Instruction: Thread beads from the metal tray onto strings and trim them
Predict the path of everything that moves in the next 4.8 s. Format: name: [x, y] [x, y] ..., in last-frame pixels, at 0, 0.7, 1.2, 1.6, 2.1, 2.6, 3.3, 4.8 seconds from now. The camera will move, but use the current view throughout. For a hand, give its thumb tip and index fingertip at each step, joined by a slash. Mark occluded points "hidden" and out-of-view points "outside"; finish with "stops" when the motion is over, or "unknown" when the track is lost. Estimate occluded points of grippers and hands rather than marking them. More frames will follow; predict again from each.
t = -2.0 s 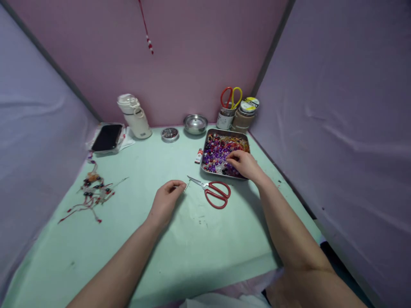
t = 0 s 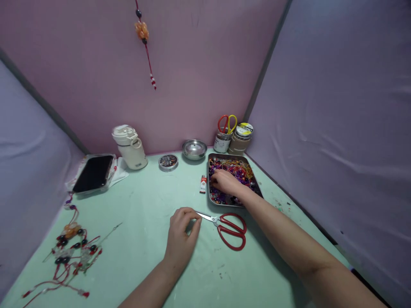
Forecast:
right hand: [214, 183]/[212, 185] [206, 218]/[205, 214] [206, 218]/[206, 213] [206, 217]/[206, 213] [205, 219]/[205, 215] [205, 218]/[205, 214] [205, 219]/[205, 215] [204, 215]/[203, 220]

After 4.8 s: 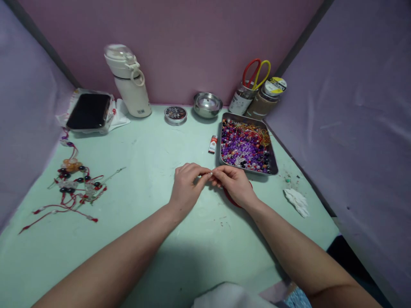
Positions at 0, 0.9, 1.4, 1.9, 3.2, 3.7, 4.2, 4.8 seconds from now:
thin beaded string: [211, 174] [212, 175] [212, 179] [210, 184] [206, 184] [208, 180] stops
left hand: [210, 174]/[211, 175] [211, 175]/[211, 176] [210, 180]/[211, 178] [212, 184]/[212, 179] [208, 184]/[209, 185] [207, 183]/[213, 178] [209, 181]/[211, 177] [209, 180]/[210, 178]
right hand: [213, 170]/[210, 175] [214, 172]/[214, 176] [228, 167]/[230, 171] [239, 168]/[240, 169] [217, 181]/[209, 180] [216, 184]/[209, 182] [213, 180]/[210, 178] [213, 179]/[211, 181]

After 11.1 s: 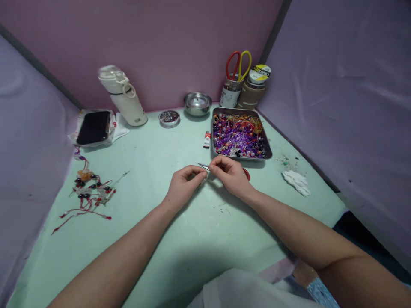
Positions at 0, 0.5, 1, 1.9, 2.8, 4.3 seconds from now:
right hand: [211, 165]/[210, 168] [205, 176]/[208, 170] [206, 172]/[208, 171] [209, 174]/[212, 177] [207, 171]/[208, 169] [207, 171]/[207, 172]

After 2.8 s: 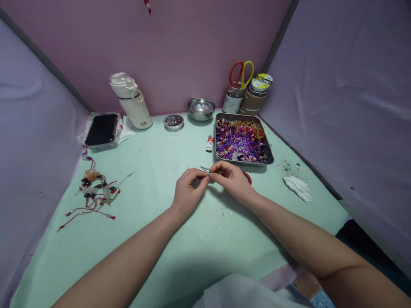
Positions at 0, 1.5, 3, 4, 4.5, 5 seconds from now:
thin beaded string: [209, 177] [205, 181] [204, 188] [204, 188] [204, 191] [204, 191]
left hand: [207, 178]/[209, 179] [207, 172]/[207, 173] [210, 177]/[202, 171] [210, 172]/[209, 173] [212, 175]/[209, 179] [209, 172]/[207, 178]
right hand: [210, 174]/[211, 172] [210, 174]/[210, 175] [213, 175]/[214, 177] [210, 178]/[210, 181] stops

